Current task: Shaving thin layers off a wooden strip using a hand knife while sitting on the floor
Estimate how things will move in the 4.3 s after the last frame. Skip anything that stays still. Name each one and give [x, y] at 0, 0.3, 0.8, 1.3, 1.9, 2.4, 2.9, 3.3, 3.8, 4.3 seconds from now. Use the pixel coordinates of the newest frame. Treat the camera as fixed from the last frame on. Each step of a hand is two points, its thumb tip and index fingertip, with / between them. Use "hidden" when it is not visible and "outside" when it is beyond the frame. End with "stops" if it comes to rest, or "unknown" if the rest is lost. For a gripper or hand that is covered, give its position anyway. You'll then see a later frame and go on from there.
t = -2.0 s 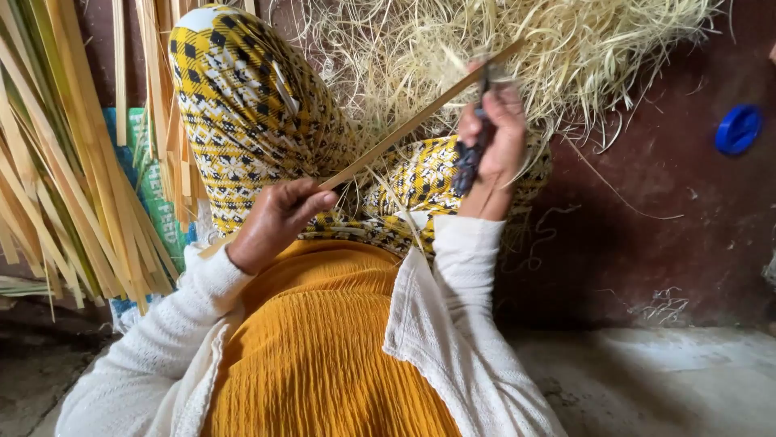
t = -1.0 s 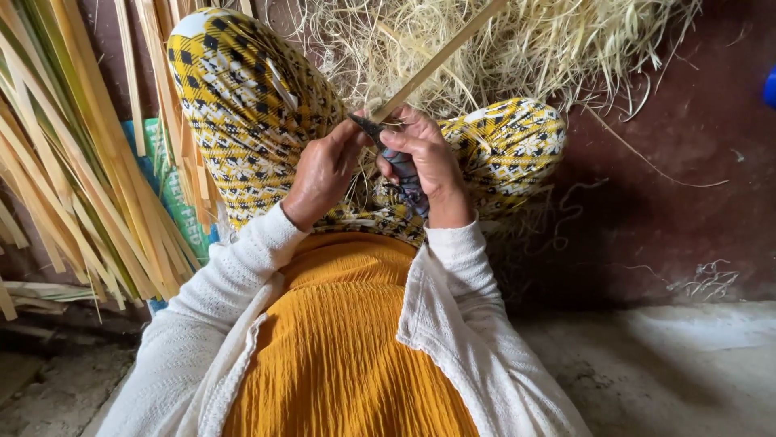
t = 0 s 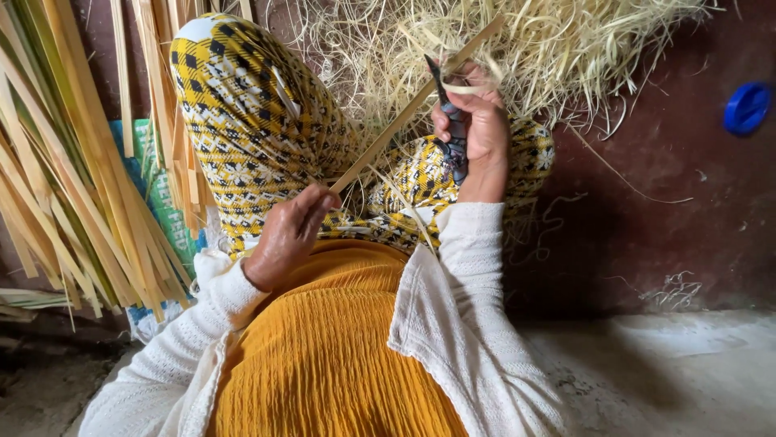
knife with dark wrapped handle: [453, 119] [558, 95] [401, 172] [405, 167] [431, 148] [442, 133] [529, 105] [390, 163] [432, 130] [445, 108]
thin bamboo strip: [361, 163] [284, 221] [370, 134] [373, 143] [369, 153] [346, 169] [301, 183] [352, 140] [368, 150] [340, 175]
left hand: [332, 202]/[339, 203] [279, 235]/[287, 236] [350, 157]/[351, 153] [345, 167]/[348, 163] [331, 192]/[334, 190] [310, 206]/[315, 204] [286, 210]/[294, 207] [340, 158]/[350, 161] [354, 177]/[360, 178] [322, 202]/[331, 206]
right hand: [450, 91]/[454, 71] [583, 56]/[583, 35] [387, 138]/[381, 118] [395, 144]/[391, 138] [424, 124]/[423, 103] [440, 109]/[455, 100] [544, 61]/[550, 38] [371, 132]/[374, 154] [423, 100]/[419, 67] [439, 73]/[438, 51]

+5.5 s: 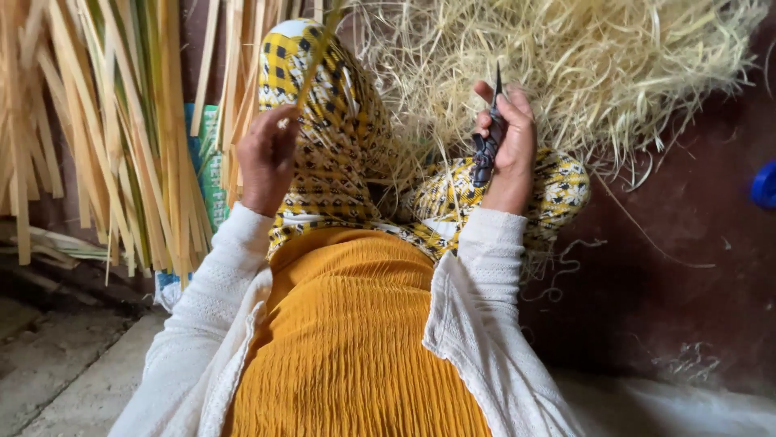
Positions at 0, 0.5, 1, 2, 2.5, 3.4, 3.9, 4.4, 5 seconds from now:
knife with dark wrapped handle: [492, 129] [467, 125] [455, 115] [436, 110] [442, 120] [435, 129] [441, 129] [444, 132] [427, 135]
thin bamboo strip: hidden hidden hidden hidden [228, 65] [314, 71] [392, 112] [394, 118] [398, 116]
left hand: [299, 127]/[297, 110] [177, 160]/[148, 143] [279, 94]/[294, 62] [265, 79]/[268, 46] [235, 64]/[244, 64] [331, 50]/[336, 29] [369, 111]/[388, 129] [369, 142]/[376, 139] [389, 132]/[392, 128]
right hand: [502, 96]/[505, 70] [473, 90]/[481, 86] [461, 78]/[470, 50] [436, 76]/[448, 45] [442, 84]/[455, 56] [433, 97]/[431, 49] [441, 105]/[450, 77] [443, 107]/[445, 85] [409, 119]/[421, 84]

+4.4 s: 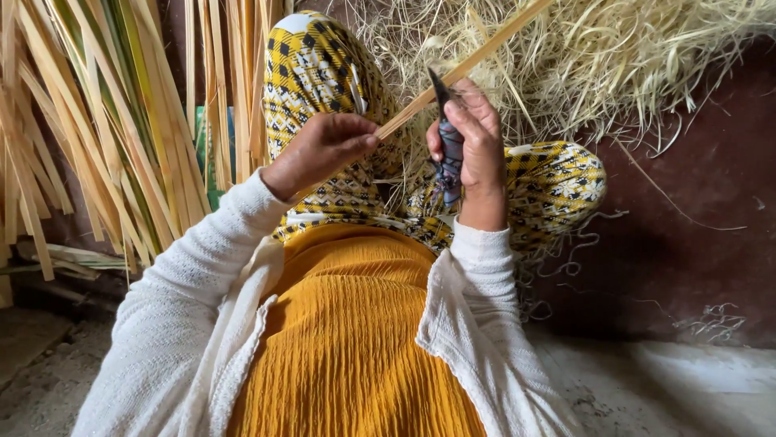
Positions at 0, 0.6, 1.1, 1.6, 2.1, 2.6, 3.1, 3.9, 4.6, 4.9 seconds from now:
knife with dark wrapped handle: [450, 136] [432, 139] [435, 149] [426, 156] [473, 144] [717, 109] [448, 152] [422, 168] [435, 160] [457, 146]
thin bamboo strip: [395, 123] [399, 121] [390, 106] [406, 102] [436, 117] [403, 121] [423, 114] [417, 116] [417, 123] [408, 131]
left hand: [370, 151]/[377, 146] [390, 139]/[393, 134] [380, 115]/[386, 114] [382, 118]/[395, 107] [383, 156]/[398, 151] [350, 161]/[361, 157] [386, 145]/[392, 134] [412, 136]/[409, 140] [394, 144]/[370, 173] [375, 162]/[353, 190]
right hand: [447, 109]/[449, 84] [411, 124]/[422, 83] [444, 108]/[421, 102] [426, 130]/[424, 92] [489, 103]/[486, 71] outside/[773, 75] [447, 122]/[442, 114] [414, 137]/[420, 110] [430, 129]/[428, 116] [454, 111]/[454, 100]

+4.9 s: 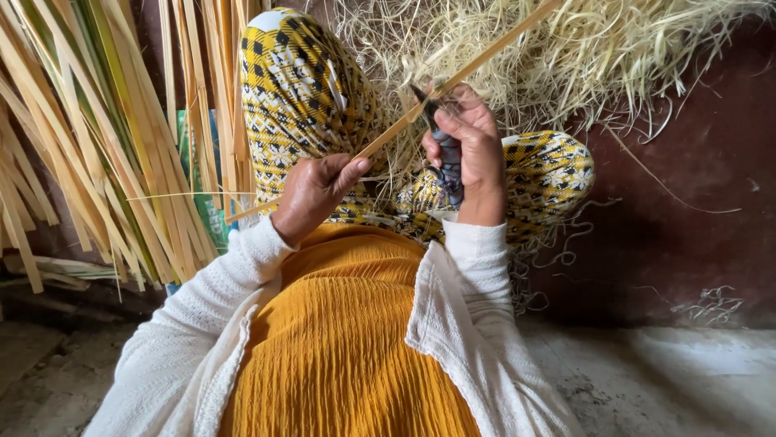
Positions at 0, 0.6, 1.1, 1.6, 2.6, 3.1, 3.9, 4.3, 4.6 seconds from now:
knife with dark wrapped handle: [445, 141] [511, 128] [406, 167] [414, 165] [541, 128] [420, 162] [409, 166] [417, 160] [446, 140]
thin bamboo strip: [395, 129] [359, 132] [391, 119] [392, 124] [330, 163] [380, 116] [388, 119] [393, 121] [396, 125]
left hand: [363, 161]/[343, 191] [333, 162]/[330, 187] [380, 145]/[385, 131] [371, 140]/[378, 160] [321, 187]/[324, 183] [377, 129]/[381, 127] [402, 129]/[394, 151] [390, 135]/[369, 166] [364, 158]/[344, 194]
right hand: [440, 106]/[439, 95] [518, 82]/[535, 40] [392, 139]/[396, 156] [396, 131]/[390, 121] [566, 86]/[580, 59] [413, 127]/[415, 90] [404, 135]/[400, 133] [415, 127]/[409, 118] [444, 104]/[442, 97]

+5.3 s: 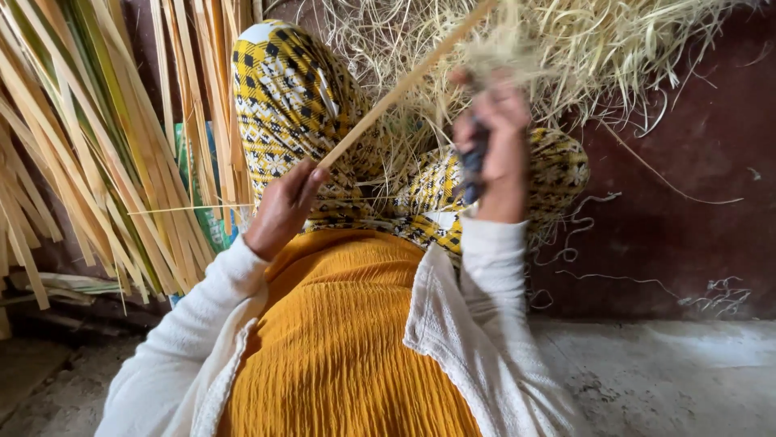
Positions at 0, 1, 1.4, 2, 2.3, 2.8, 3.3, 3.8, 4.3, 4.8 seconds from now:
knife with dark wrapped handle: [478, 140] [449, 146] [507, 123] [405, 169] [403, 169] [403, 166] [441, 144] [561, 106] [396, 189] [410, 177]
thin bamboo strip: [344, 144] [363, 156] [355, 165] [373, 121] [376, 125] [377, 125] [373, 147] [302, 187] [367, 147] [376, 157]
left hand: [322, 173]/[324, 186] [329, 182]/[334, 187] [329, 184]/[332, 182] [368, 133]/[377, 131] [383, 136]/[387, 142] [371, 136]/[376, 149] [346, 181]/[352, 190] [291, 202]/[302, 211] [353, 154]/[349, 181] [349, 172]/[354, 199]
right hand: [475, 100]/[474, 58] [439, 112]/[439, 101] [520, 76]/[523, 55] [395, 137]/[398, 101] [391, 134]/[388, 133] [391, 136]/[390, 131] [435, 116]/[434, 82] [599, 68]/[597, 58] [375, 154]/[370, 131] [396, 150]/[390, 134]

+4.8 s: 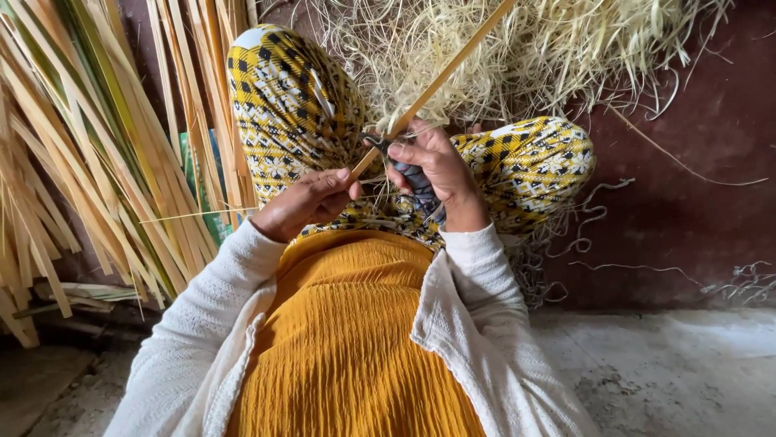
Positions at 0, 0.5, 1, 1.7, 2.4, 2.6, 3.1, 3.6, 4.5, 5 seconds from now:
knife with dark wrapped handle: [410, 172] [440, 148] [520, 111] [396, 183] [452, 134] [507, 117] [486, 127] [414, 155] [497, 115] [428, 144]
thin bamboo strip: [373, 154] [344, 189] [311, 215] [359, 157] [335, 203] [319, 226] [301, 168] [274, 75] [434, 86] [400, 93]
left hand: [347, 170]/[353, 198] [326, 197]/[331, 222] [296, 219]/[306, 238] [340, 168]/[342, 194] [319, 208]/[334, 229] [308, 227]/[319, 246] outside [307, 77]/[287, 63] [337, 142]/[346, 119] [391, 109]/[398, 99]
right hand: [394, 146]/[387, 130] [423, 118]/[416, 102] [533, 65]/[535, 43] [377, 158]/[376, 148] [442, 104]/[437, 76] [511, 74]/[510, 54] [496, 84]/[493, 78] [412, 127]/[427, 136] [499, 73]/[507, 78] [415, 102]/[412, 98]

